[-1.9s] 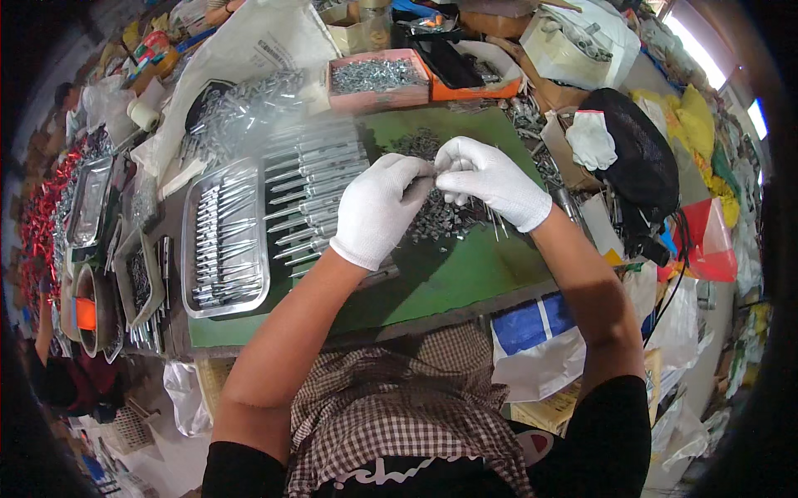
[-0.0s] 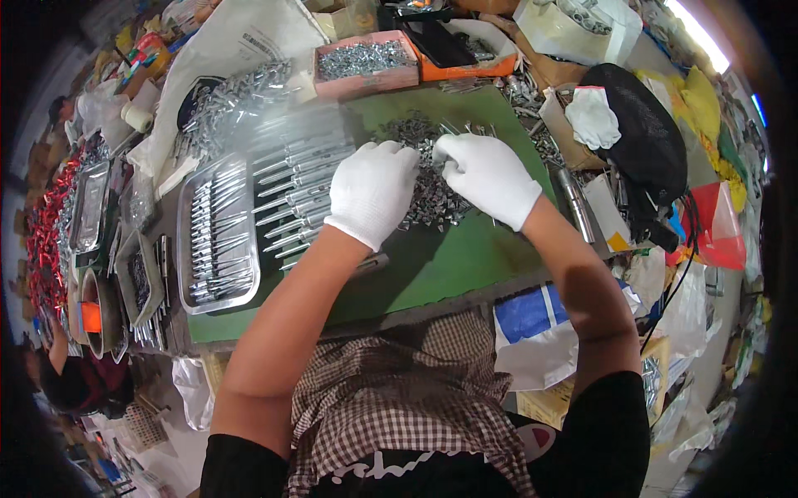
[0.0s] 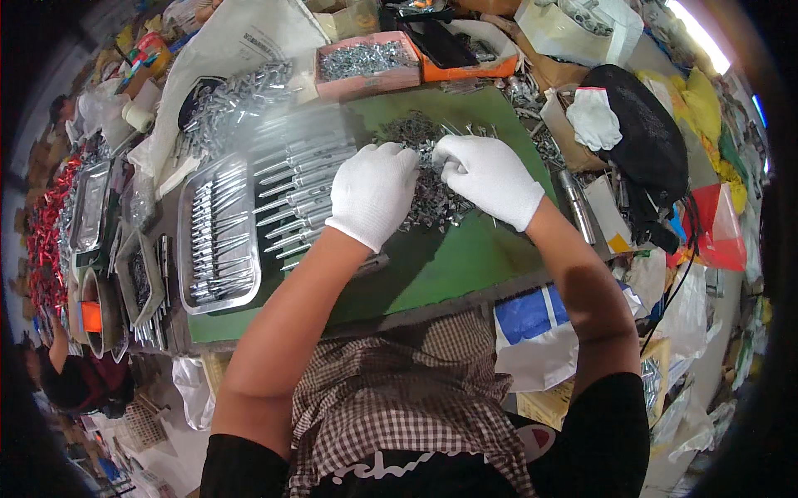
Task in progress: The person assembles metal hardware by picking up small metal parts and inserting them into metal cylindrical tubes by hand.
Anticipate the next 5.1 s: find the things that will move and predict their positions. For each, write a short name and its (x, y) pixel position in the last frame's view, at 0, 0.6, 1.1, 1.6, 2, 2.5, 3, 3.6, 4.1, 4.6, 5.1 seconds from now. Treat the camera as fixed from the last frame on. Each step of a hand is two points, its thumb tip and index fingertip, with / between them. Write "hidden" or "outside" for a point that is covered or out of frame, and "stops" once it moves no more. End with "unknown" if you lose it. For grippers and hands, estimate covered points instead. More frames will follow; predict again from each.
white spare glove with red cuff: (594, 120) (594, 120) (594, 120) (594, 120) (594, 120) (594, 120) (594, 120) (594, 120) (594, 120) (594, 120) (516, 182)
small metal fitting: hidden hidden hidden hidden hidden (429, 150) (435, 154) (440, 191) (443, 226) hidden hidden
left hand: (410, 172)/(406, 168) (417, 164)/(414, 159) (406, 230)/(408, 221) (372, 287)/(383, 276) (353, 216)/(356, 200) (415, 161)/(418, 148) (423, 162)/(421, 149) (418, 227)/(415, 221) (433, 230)/(431, 222) (404, 256)/(414, 234) (354, 372)/(367, 361)
right hand: (450, 171)/(444, 162) (434, 162)/(437, 164) (438, 182)/(440, 182) (368, 139)/(366, 136) (383, 145)/(391, 137) (436, 156)/(432, 160) (448, 157)/(450, 154) (457, 239)/(464, 230) (452, 233)/(451, 221) (476, 212)/(482, 215) (520, 214)/(509, 216)

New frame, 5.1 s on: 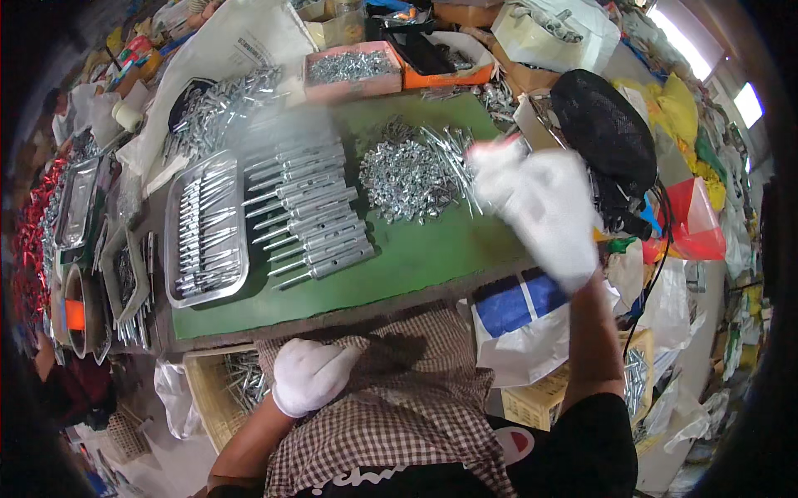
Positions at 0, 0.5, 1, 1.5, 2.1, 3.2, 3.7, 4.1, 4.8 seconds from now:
white spare glove with red cuff: (499, 169) (569, 263) (560, 119) stops
metal tube with rod: (333, 265) (333, 265) (333, 265) (333, 265) (333, 265) (355, 265) (350, 277) (397, 288) (414, 279)
small metal socket tool: hidden hidden hidden hidden hidden hidden (446, 249) (434, 265) (517, 270)
left hand: (343, 363)/(356, 350) (341, 377)/(349, 373) (351, 353)/(356, 341) (274, 320)/(269, 310) (275, 286)/(276, 279) (356, 282)/(347, 268) (354, 291)/(357, 259) (378, 301)/(383, 271) (369, 309)/(370, 227)
right hand: (503, 199)/(492, 203) (549, 269)/(550, 256) (547, 122)/(552, 112) (445, 288)/(443, 280) (470, 270)/(468, 268) (404, 48)/(409, 48) (431, 260)/(432, 256) (422, 276)/(403, 268) (435, 294)/(435, 255)

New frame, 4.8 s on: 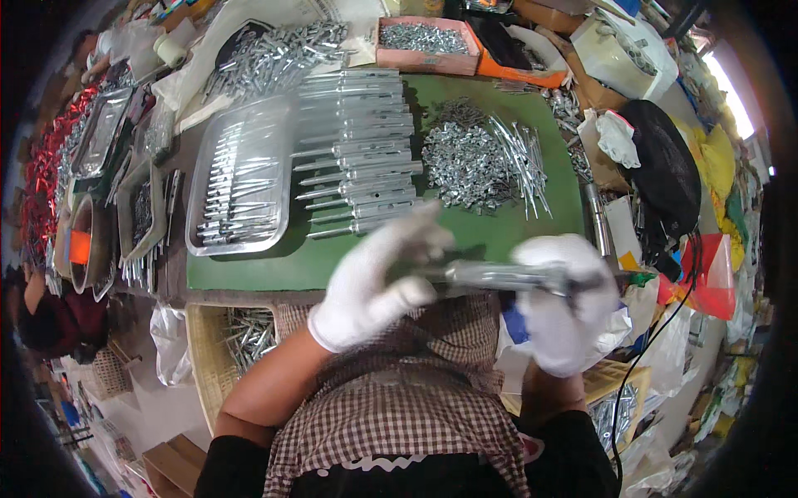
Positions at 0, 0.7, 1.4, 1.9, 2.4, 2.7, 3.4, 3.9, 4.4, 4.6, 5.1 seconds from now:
metal tube with rod: (496, 275) (483, 234) (496, 211) (492, 215) (491, 213) (455, 225) (434, 248) (416, 257) (404, 264) (400, 264) (408, 264)
small metal socket tool: (581, 284) (580, 221) (573, 168) (569, 226) (578, 243) (523, 214) (496, 242) (486, 246) (480, 248) (455, 224) (457, 250)
left hand: (430, 297)/(428, 207) (374, 236)/(392, 191) (350, 204)/(388, 190) (363, 215)/(395, 199) (389, 211)/(413, 189) (432, 206)/(456, 185) (424, 265)/(432, 234) (404, 271)/(436, 240) (402, 271)/(421, 248) (396, 271)/(413, 256) (401, 274)/(410, 258)
right hand: (497, 292)/(506, 252) (474, 247)/(487, 212) (526, 158)/(513, 162) (507, 202)/(516, 184) (487, 209)/(502, 181) (466, 206)/(466, 190) (472, 240)/(450, 236) (461, 252)/(461, 248) (455, 255)/(452, 251) (441, 229)/(444, 212) (442, 251)/(448, 240)

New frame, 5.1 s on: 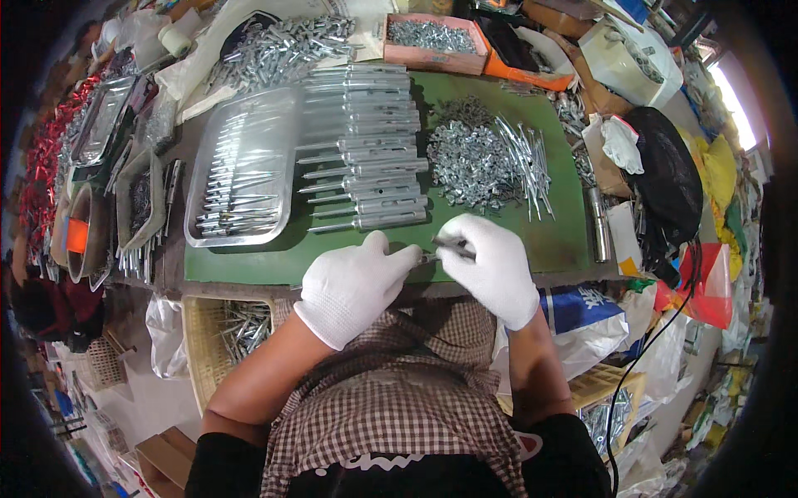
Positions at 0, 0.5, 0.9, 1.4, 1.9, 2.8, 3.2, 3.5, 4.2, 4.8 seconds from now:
metal tube with rod: (407, 263) (426, 264) (432, 266) (426, 266) (425, 268) (398, 280) (338, 292) hidden hidden hidden
metal tube with rod: (379, 220) (379, 220) (379, 220) (379, 220) (379, 220) (379, 220) (379, 220) (379, 220) (431, 243) (420, 260)
small metal socket tool: (456, 249) (468, 265) (489, 219) (468, 263) (467, 268) (491, 259) (520, 225) (495, 237) (476, 230) (482, 248)
left hand: (399, 273)/(409, 257) (429, 279)/(435, 263) (428, 278)/(436, 260) (429, 277)/(437, 259) (421, 282)/(444, 253) (427, 279)/(430, 262) (358, 303)/(349, 277) (350, 283)/(354, 256) (414, 254)/(424, 225) (422, 269)/(443, 250)
right hand: (441, 250)/(447, 239) (455, 268)/(460, 257) (492, 223)/(484, 210) (465, 265)/(466, 257) (461, 268)/(468, 263) (489, 233)/(474, 264) (523, 216)/(502, 217) (497, 211)/(469, 198) (471, 225)/(446, 221) (463, 253)/(465, 261)

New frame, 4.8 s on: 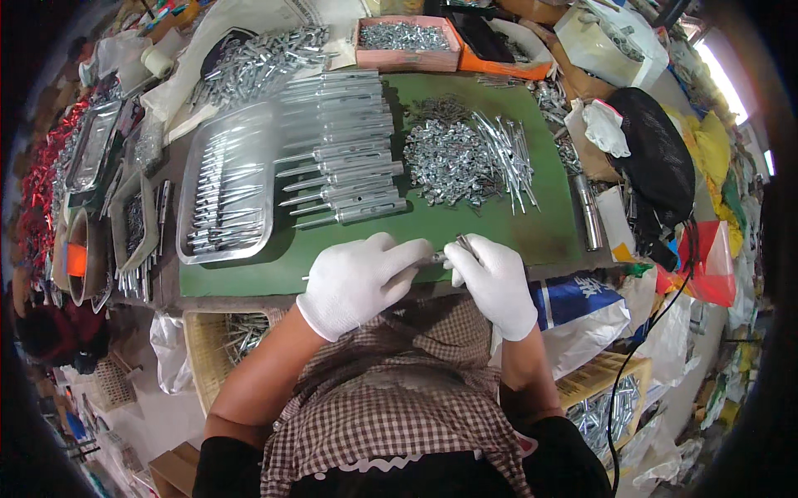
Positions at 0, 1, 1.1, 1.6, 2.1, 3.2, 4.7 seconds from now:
metal tube with rod: (360, 213) (360, 213) (360, 213) (360, 213) (360, 213) (360, 213) (380, 234)
small metal socket tool: (468, 247) (465, 252) (506, 219) (504, 219) (462, 260) (495, 250) (428, 237)
left hand: (407, 272)/(427, 251) (420, 269)/(427, 255) (422, 272)/(429, 258) (422, 270)/(429, 256) (421, 274)/(427, 255) (431, 268)/(433, 253) (373, 231)/(381, 209)
right hand: (448, 253)/(452, 260) (456, 251)/(459, 239) (487, 217)/(492, 207) (489, 220)/(492, 211) (456, 263)/(458, 257) (520, 221)/(487, 257) (416, 242)/(420, 224)

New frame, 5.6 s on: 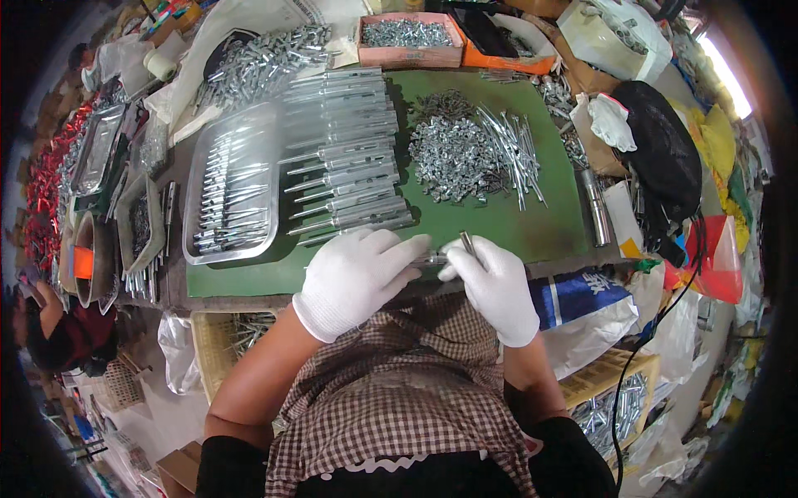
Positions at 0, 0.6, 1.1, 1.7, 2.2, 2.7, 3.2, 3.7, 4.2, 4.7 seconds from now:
metal tube with rod: (416, 260) (415, 263) (416, 266) (419, 265) (417, 264) (417, 266) (411, 266) (320, 305) hidden hidden
metal tube with rod: (365, 228) (365, 228) (365, 228) (365, 228) (365, 228) (365, 228) (365, 228) (365, 228) (385, 222) (400, 252)
small metal socket tool: (469, 245) (501, 223) (468, 253) (499, 198) (469, 253) (489, 241) (485, 244) (508, 206) (436, 210) (456, 232)
left hand: (409, 270)/(422, 242) (418, 271)/(432, 254) (428, 268)/(436, 253) (431, 267)/(438, 250) (430, 267)/(436, 250) (422, 272)/(438, 249) (422, 273)/(428, 255) (328, 314)/(320, 291) (373, 222)/(375, 193) (393, 251)/(394, 219)
right hand: (461, 247)/(446, 248) (489, 220)/(492, 210) (458, 257)/(462, 249) (493, 202)/(491, 190) (466, 256)/(464, 245) (458, 236)/(464, 244) (483, 218)/(464, 245) (502, 199)/(480, 202) (428, 218)/(415, 204) (447, 240)/(428, 224)

